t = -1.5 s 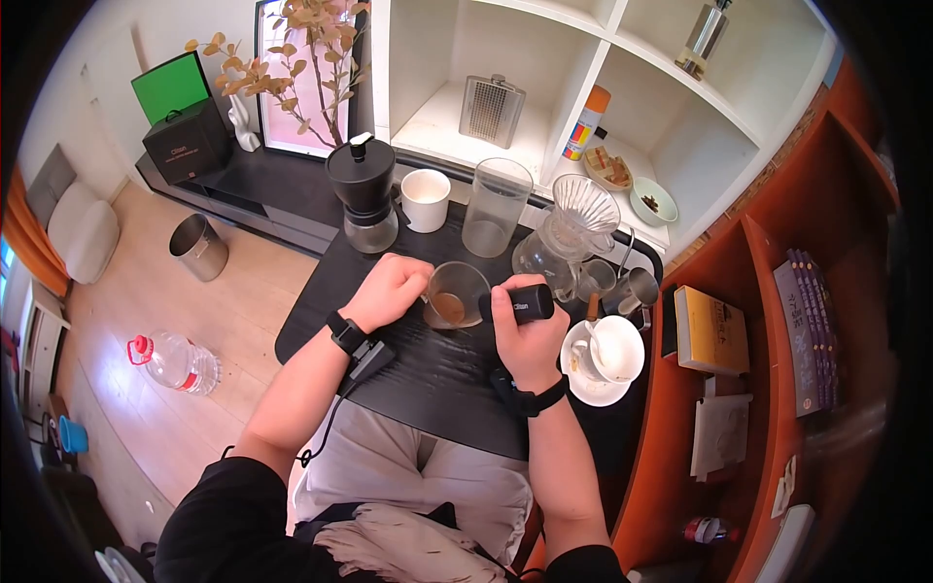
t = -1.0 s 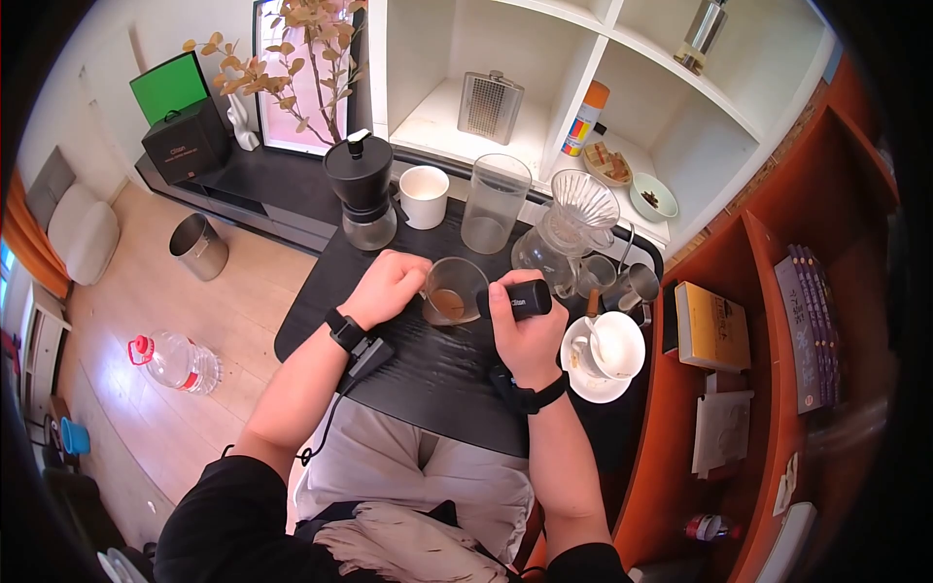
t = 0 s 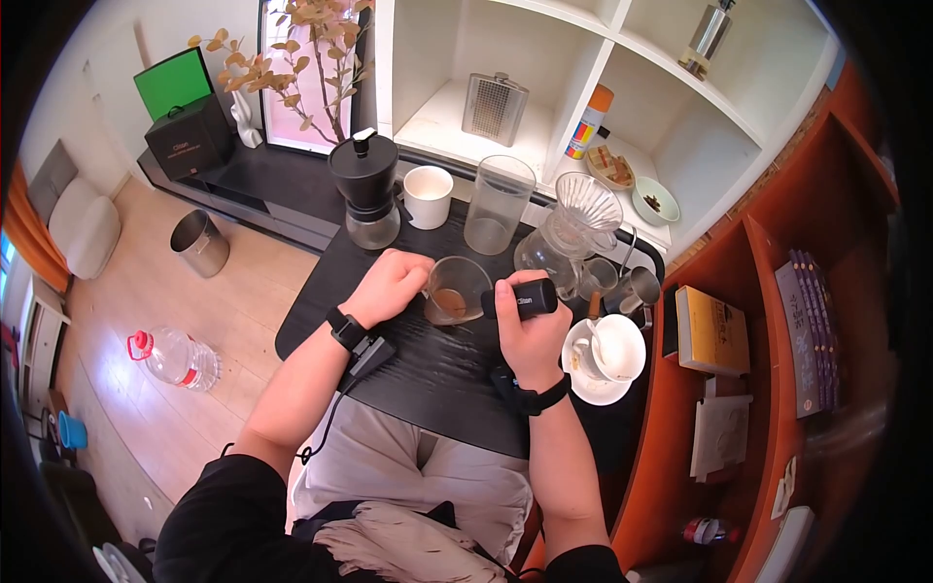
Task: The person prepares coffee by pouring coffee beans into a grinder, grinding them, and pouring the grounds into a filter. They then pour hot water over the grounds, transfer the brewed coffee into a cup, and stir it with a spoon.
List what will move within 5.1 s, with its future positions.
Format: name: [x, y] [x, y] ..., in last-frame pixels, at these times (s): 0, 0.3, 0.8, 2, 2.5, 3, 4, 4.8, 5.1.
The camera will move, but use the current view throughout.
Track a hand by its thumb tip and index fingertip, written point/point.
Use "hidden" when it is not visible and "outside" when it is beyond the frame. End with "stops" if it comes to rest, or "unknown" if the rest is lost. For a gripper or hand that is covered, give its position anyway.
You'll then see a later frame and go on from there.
black handheld milk frother: [518, 299] [517, 301] [511, 303] [510, 304] [514, 305] [511, 307] [498, 314] [505, 310] [511, 309]
right hand: [499, 282]/[507, 288] [495, 282]/[506, 288] [486, 287]/[500, 290] [486, 286]/[500, 290] [491, 286]/[503, 293] [488, 288]/[500, 295] [469, 300]/[489, 296] [477, 293]/[494, 293] [482, 290]/[499, 292]

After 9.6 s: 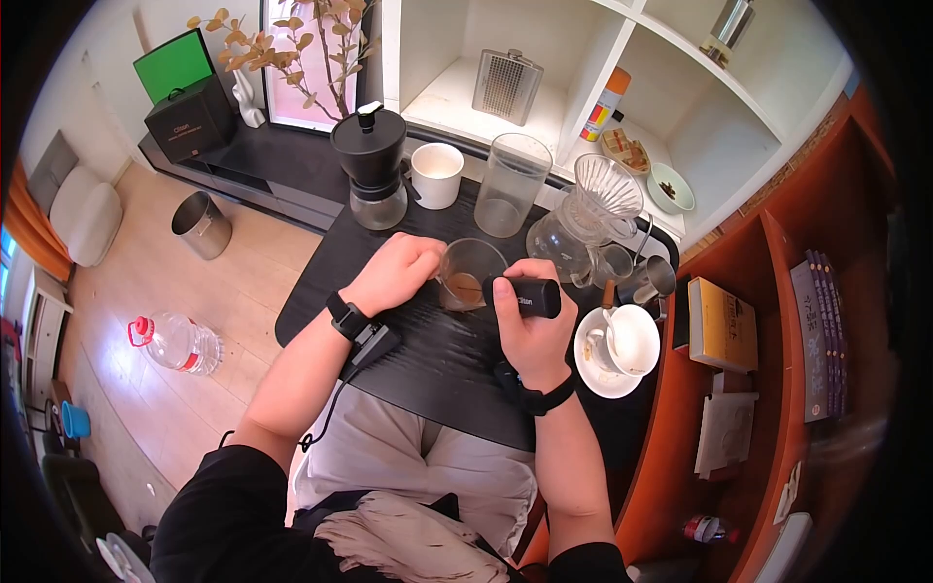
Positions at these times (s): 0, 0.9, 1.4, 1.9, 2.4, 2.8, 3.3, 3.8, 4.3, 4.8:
black handheld milk frother: [520, 294] [503, 307] [497, 311] [521, 294] [530, 285] [525, 283] stops
right hand: [493, 278]/[510, 275] [467, 292]/[486, 285] [461, 293]/[480, 288] [480, 279]/[502, 273] [497, 270]/[509, 271] [492, 271]/[505, 271] [500, 267]/[507, 270] [495, 269]/[505, 268] stops

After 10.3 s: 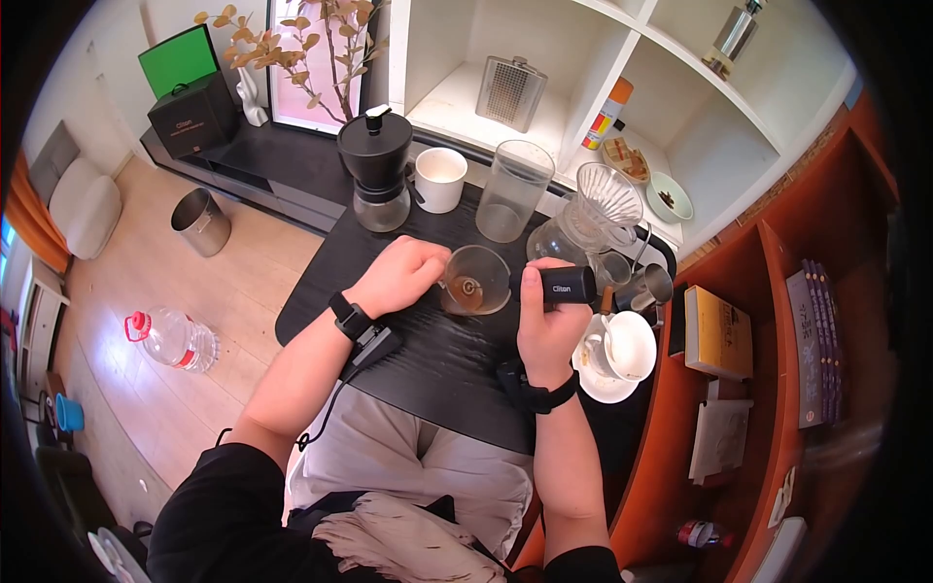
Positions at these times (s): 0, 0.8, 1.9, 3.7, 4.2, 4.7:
black handheld milk frother: [548, 284] [550, 284] [554, 282] [550, 286] [570, 274] [587, 302]
right hand: [524, 268]/[528, 266] [526, 267]/[529, 267] [530, 265]/[532, 263] [531, 272]/[527, 270] [556, 258]/[551, 258] [574, 284]/[569, 280]

